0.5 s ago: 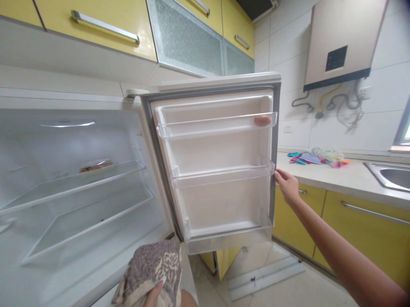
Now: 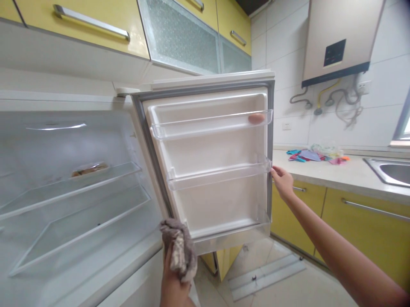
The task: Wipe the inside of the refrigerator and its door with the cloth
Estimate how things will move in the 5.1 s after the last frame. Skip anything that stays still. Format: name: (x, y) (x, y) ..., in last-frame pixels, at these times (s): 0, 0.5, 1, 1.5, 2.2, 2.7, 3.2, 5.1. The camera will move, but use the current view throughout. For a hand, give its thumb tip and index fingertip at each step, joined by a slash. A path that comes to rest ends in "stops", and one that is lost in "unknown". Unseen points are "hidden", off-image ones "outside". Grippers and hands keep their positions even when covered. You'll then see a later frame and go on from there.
brown patterned cloth: (179, 247) (198, 242) (218, 240) (232, 237) (203, 245) (216, 242) (245, 235) (236, 228)
left hand: (185, 271)/(189, 243) (207, 263)/(210, 231) (222, 245)/(225, 233) (234, 246)/(236, 229) (194, 253)/(203, 236) (216, 247)/(221, 232) (256, 242)/(259, 226) (233, 230)/(241, 232)
right hand: (270, 169)/(271, 167) (265, 206)/(261, 200) (252, 214)/(249, 216) (250, 217)/(253, 225) (252, 219)/(252, 223) (256, 216)/(253, 207) unknown

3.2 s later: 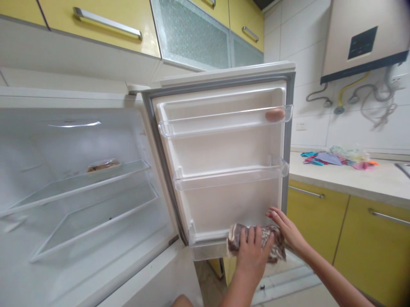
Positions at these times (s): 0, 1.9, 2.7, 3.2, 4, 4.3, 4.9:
brown patterned cloth: (256, 242) (246, 233) (225, 239) (258, 234) (199, 210) (231, 200) (230, 195)
left hand: (268, 251)/(272, 234) (242, 235)/(251, 238) (224, 239)/(234, 238) (273, 230)/(269, 228) (205, 211)/(195, 205) (238, 208)/(246, 194) (234, 203)/(244, 193)

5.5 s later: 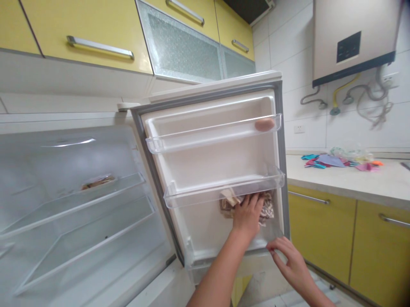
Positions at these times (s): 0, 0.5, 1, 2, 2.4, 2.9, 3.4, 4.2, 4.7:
brown patterned cloth: (247, 206) (234, 220) (197, 224) (233, 237) (204, 241) (238, 236) (256, 210) (200, 221) (211, 256)
left hand: (258, 218)/(264, 198) (242, 236)/(244, 234) (196, 238)/(204, 231) (233, 253)/(231, 253) (204, 256)/(201, 255) (240, 247)/(247, 242) (260, 220)/(264, 204) (200, 232)/(198, 220) (212, 262)/(215, 256)
right hand: (272, 252)/(268, 254) (273, 254)/(269, 256) (273, 255)/(269, 256) (275, 257)/(270, 260) (275, 257)/(270, 260) (276, 259)/(274, 266) (275, 261)/(274, 266) stops

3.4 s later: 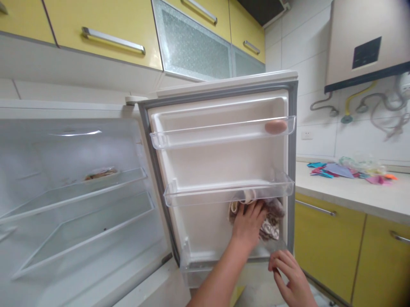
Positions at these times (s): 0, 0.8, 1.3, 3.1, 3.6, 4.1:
brown patterned cloth: (258, 215) (198, 221) (207, 257) (196, 293) (249, 302) (241, 301)
white refrigerator door: (222, 177) (224, 177) (227, 176) (228, 170) stops
left hand: (261, 225)/(266, 209) (198, 233)/(197, 219) (208, 264)/(211, 258) (194, 278)/(188, 277) (231, 286)/(236, 284) (209, 291)/(215, 295)
right hand: (275, 270)/(273, 275) (274, 273)/(273, 279) (274, 272)/(272, 278) (266, 268)/(261, 264) outside (244, 305)/(242, 292)

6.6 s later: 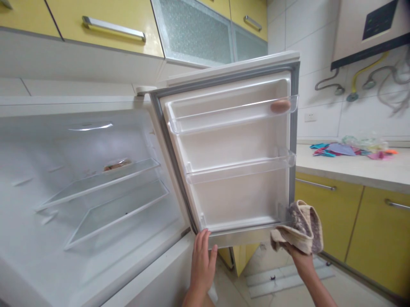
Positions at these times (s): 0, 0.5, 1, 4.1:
brown patterned cloth: (299, 229) (277, 231) (218, 248) (273, 186)
left hand: (213, 246)/(210, 232) (210, 244)/(211, 233) (202, 227)/(206, 226) (209, 250)/(210, 235)
right hand: (284, 242)/(293, 237) (271, 244)/(266, 229) (213, 269)/(210, 262) (257, 194)/(257, 191)

